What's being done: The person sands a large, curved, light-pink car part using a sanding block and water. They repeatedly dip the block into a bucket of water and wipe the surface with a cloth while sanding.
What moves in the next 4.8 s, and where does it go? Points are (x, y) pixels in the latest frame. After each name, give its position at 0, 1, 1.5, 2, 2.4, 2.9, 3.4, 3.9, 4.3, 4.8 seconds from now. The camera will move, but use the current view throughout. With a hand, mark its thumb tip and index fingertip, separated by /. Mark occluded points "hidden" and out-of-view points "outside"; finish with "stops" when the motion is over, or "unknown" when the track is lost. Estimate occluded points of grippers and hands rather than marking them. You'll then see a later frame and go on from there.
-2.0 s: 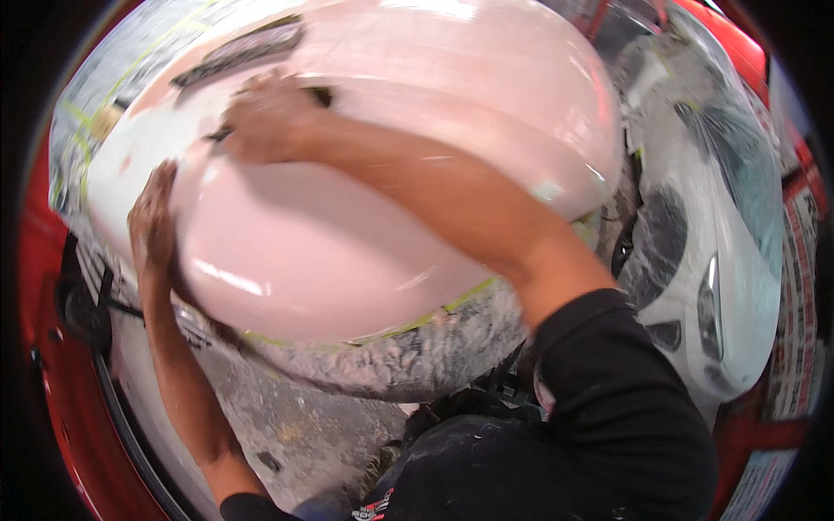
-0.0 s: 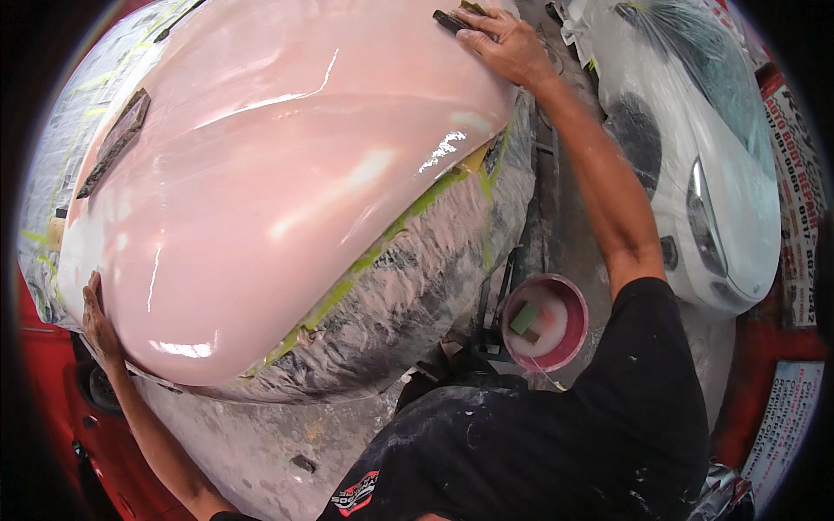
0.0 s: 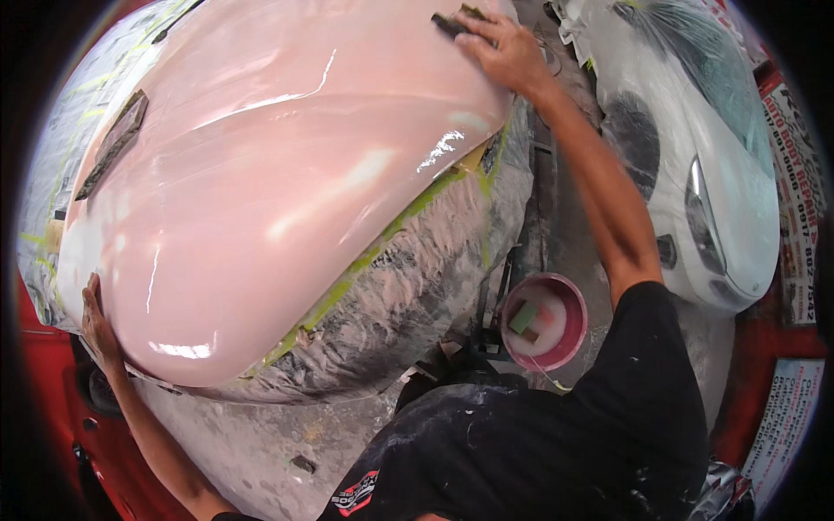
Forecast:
small dark sanding block wrapped in sandpaper: (469, 29) (373, 22) (229, 82) (191, 103) (213, 102) (190, 113) (178, 119) (190, 116) (229, 101) (214, 105)
right hand: (459, 50)/(453, 21) (387, 45)/(364, 24) (244, 92)/(221, 88) (201, 110)/(181, 106) (220, 108)/(192, 108) (201, 118)/(178, 118) (188, 123)/(169, 121) (202, 122)/(180, 121) (234, 109)/(206, 109) (217, 115)/(193, 112)

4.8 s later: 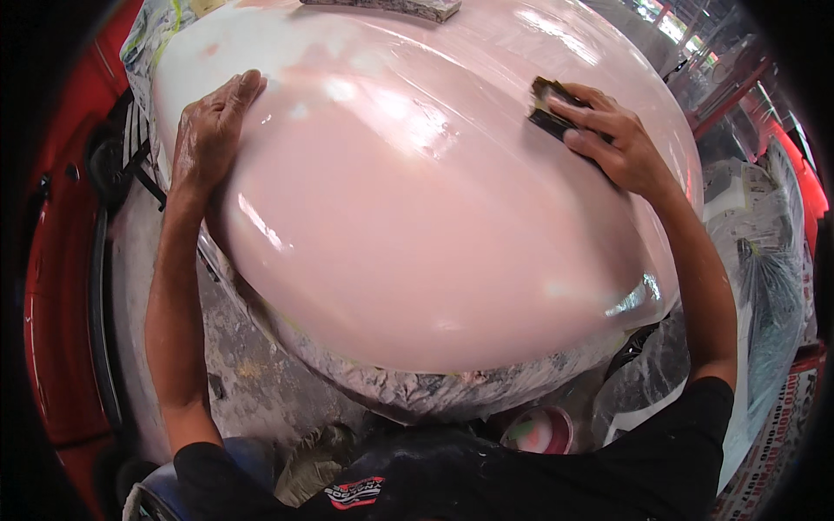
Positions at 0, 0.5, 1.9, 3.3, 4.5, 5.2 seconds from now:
small dark sanding block wrapped in sandpaper: (563, 112) (570, 123) (590, 148) (630, 215) (678, 162) (654, 241)
left hand: (248, 75)/(252, 82) (241, 74)/(246, 83) (236, 79)/(240, 87) (223, 75)/(234, 81) (240, 68)/(255, 74) (210, 75)/(228, 81)
right hand: (558, 122)/(539, 90) (571, 132)/(556, 99) (591, 162)/(577, 128) (633, 232)/(628, 196) (674, 176)/(674, 153) (649, 256)/(652, 223)

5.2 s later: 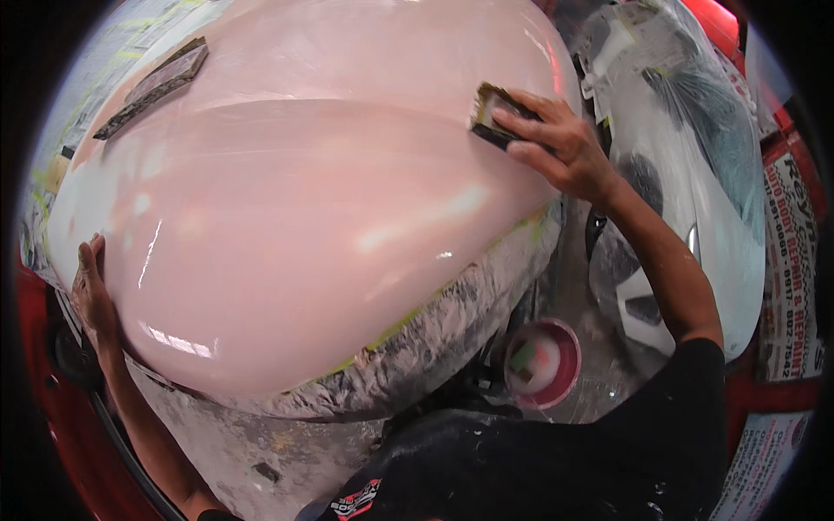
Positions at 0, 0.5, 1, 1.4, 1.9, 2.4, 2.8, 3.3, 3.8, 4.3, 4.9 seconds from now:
small dark sanding block wrapped in sandpaper: (502, 119) (529, 129) (527, 124) (333, 68) (612, 181) (578, 160) (509, 129) (323, 80) (311, 86) (356, 85) (260, 76)
left hand: (79, 250)/(97, 239) (82, 244)/(97, 238) (82, 244)/(98, 240) (100, 225)/(102, 226) (340, 113)/(318, 64) (399, 131)/(378, 82) (149, 176)/(146, 154) (129, 185)/(134, 173) (134, 205)/(138, 170) (136, 192)/(137, 169) (141, 191)/(141, 164)
right hand: (506, 136)/(488, 104) (527, 147)/(507, 118) (533, 146)/(508, 118) (349, 79)/(325, 65) (618, 205)/(610, 174) (581, 191)/(571, 157) (525, 164)/(499, 132) (347, 105)/(313, 86) (328, 105)/(292, 92) (369, 100)/(333, 84) (271, 87)/(246, 79)

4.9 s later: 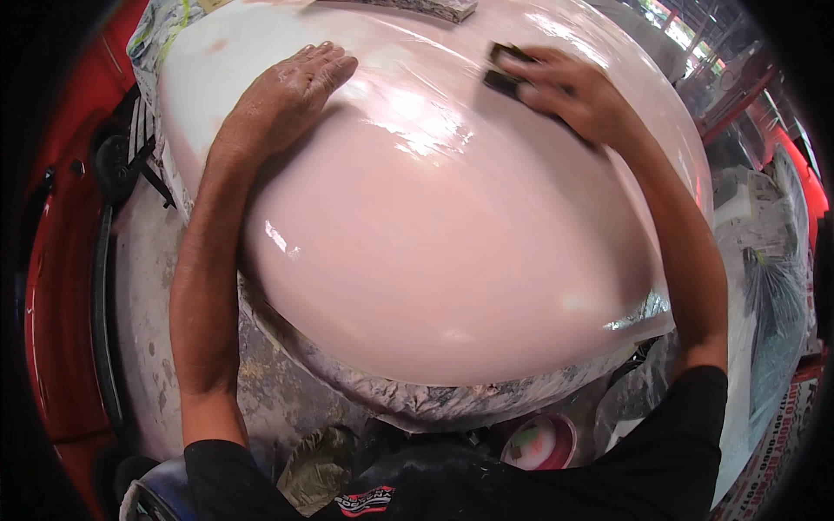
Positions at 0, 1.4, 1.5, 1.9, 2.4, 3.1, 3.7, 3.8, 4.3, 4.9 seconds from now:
small dark sanding block wrapped in sandpaper: (521, 78) (547, 73) (540, 58) (548, 57) (557, 75) (586, 106) (607, 84) (604, 100) (683, 330) (692, 319)
left hand: (328, 76)/(342, 52) (339, 70)/(339, 55) (348, 76)/(351, 55) (329, 94)/(348, 63) (342, 91)/(345, 63) (333, 82)/(353, 57) (358, 73)/(356, 51) (383, 72)/(383, 48) (577, 125)/(570, 86) (653, 294)/(667, 246)
right hand: (526, 95)/(506, 68) (544, 87)/(532, 63) (543, 75)/(534, 52) (545, 74)/(540, 54) (559, 94)/(554, 73) (595, 119)/(585, 94) (603, 90)/(604, 76) (606, 113)/(604, 95) (674, 358)/(683, 332) (678, 340)/(691, 312)

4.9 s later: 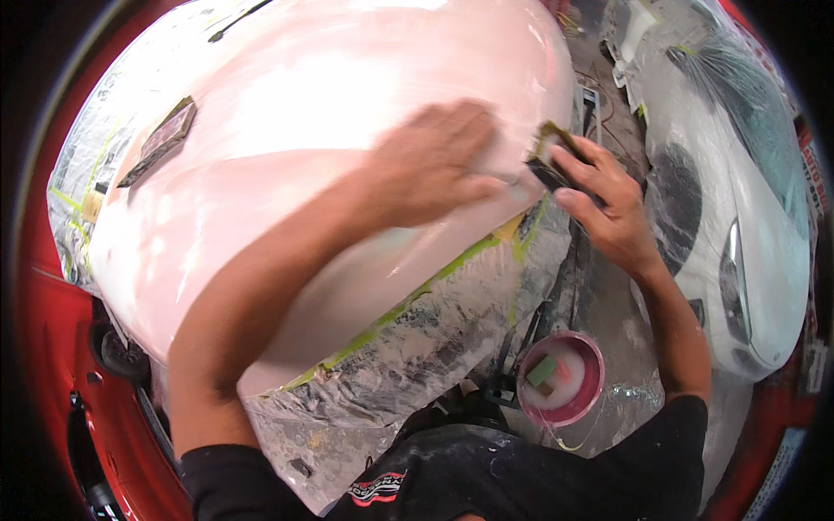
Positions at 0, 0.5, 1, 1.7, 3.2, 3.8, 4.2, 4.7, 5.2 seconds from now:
small dark sanding block wrapped in sandpaper: (560, 163) (490, 52) (502, 45) (480, 140) (343, 115) (210, 141) (184, 149) (193, 151) (210, 158)
left hand: (480, 177)/(470, 116) (255, 141)/(246, 111) (262, 139)/(252, 108) (271, 150)/(259, 112) (192, 176)/(195, 157) (153, 205)/(157, 200) (143, 218)/(150, 219) (140, 229)/(149, 221) (141, 220)/(146, 216)
right hand: (559, 199)/(553, 156) (493, 80)/(485, 52) (500, 73)/(494, 51) (486, 153)/(475, 119) (365, 132)/(334, 120) (232, 141)/(212, 138) (192, 149)/(180, 147) (199, 154)/(192, 143) (209, 163)/(193, 155)

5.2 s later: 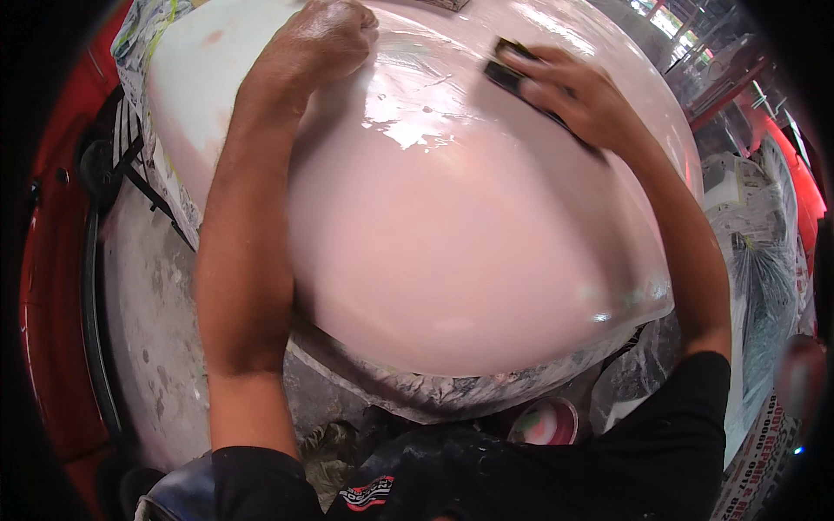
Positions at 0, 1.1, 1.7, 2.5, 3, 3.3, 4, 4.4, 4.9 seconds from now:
small dark sanding block wrapped in sandpaper: (521, 74) (721, 266) (677, 255) (518, 55) (521, 60) (609, 145) (630, 178) (516, 55) (686, 333)
left hand: (363, 29)/(361, 31) (623, 201)/(610, 125) (512, 121)/(514, 74) (303, 34)/(312, 16) (283, 43)/(306, 15) (276, 37)/(287, 21) (276, 41)/(294, 18) (292, 38)/(308, 18) (390, 21)/outside
right hand: (519, 78)/(501, 48) (721, 292)/(725, 262) (670, 286)/(676, 256) (532, 85)/(518, 54) (535, 87)/(516, 57) (604, 168)/(593, 133) (626, 200)/(617, 168) (530, 84)/(516, 59) (664, 343)/(684, 322)

